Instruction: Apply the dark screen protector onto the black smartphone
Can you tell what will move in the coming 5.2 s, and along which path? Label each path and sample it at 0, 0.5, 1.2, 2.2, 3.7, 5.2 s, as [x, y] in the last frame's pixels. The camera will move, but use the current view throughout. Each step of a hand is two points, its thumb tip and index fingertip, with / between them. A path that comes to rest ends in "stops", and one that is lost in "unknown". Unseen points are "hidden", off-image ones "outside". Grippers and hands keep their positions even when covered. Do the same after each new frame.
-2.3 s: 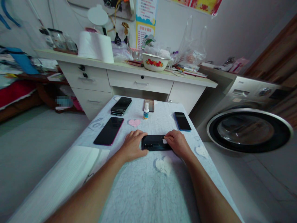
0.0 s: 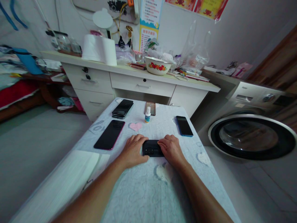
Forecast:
right hand: [161, 144]/[158, 144] [168, 139]/[165, 140] [176, 144]/[172, 144] [175, 140]/[172, 141] [180, 156]/[177, 157] [156, 150]/[153, 150]

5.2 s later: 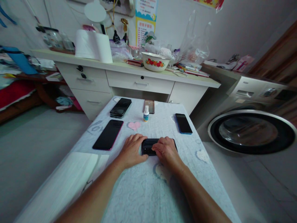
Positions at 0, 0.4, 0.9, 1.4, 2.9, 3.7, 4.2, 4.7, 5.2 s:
right hand: [155, 149]/[152, 149] [155, 151]/[153, 151] [160, 155]/[156, 157] [167, 147]/[164, 148] [167, 151]/[165, 153] [167, 147]/[165, 149] [158, 150]/[157, 152] [152, 155]/[151, 157] [156, 156]/[155, 159]

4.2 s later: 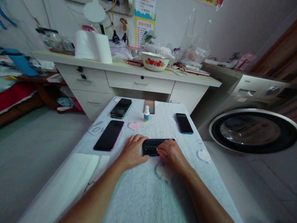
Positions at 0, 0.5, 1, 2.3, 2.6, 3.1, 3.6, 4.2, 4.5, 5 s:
right hand: [159, 150]/[158, 153] [153, 156]/[152, 158] [157, 157]/[155, 159] [179, 156]/[178, 158] [181, 154]/[179, 155] [174, 154]/[172, 157] [163, 155]/[161, 156] [158, 147]/[157, 149] [158, 144]/[157, 145] [161, 142]/[160, 142]

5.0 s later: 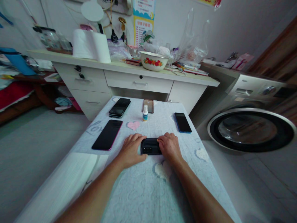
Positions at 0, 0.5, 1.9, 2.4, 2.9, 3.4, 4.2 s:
right hand: [160, 140]/[158, 141] [155, 143]/[153, 143] [164, 138]/[162, 139] [158, 141]/[156, 139] [159, 141]/[155, 140] [164, 139]/[162, 139] [168, 138]/[165, 139]

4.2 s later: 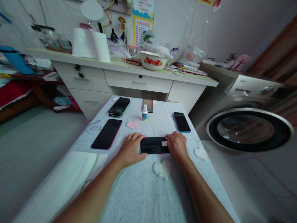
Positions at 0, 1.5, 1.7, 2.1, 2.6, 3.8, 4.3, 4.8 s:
right hand: [167, 138]/[165, 138] [164, 138]/[161, 138] [162, 138]/[160, 138] [159, 138]/[156, 138] [162, 138]/[159, 139] [169, 138]/[167, 139] [170, 138]/[168, 139] [171, 139]/[169, 140]

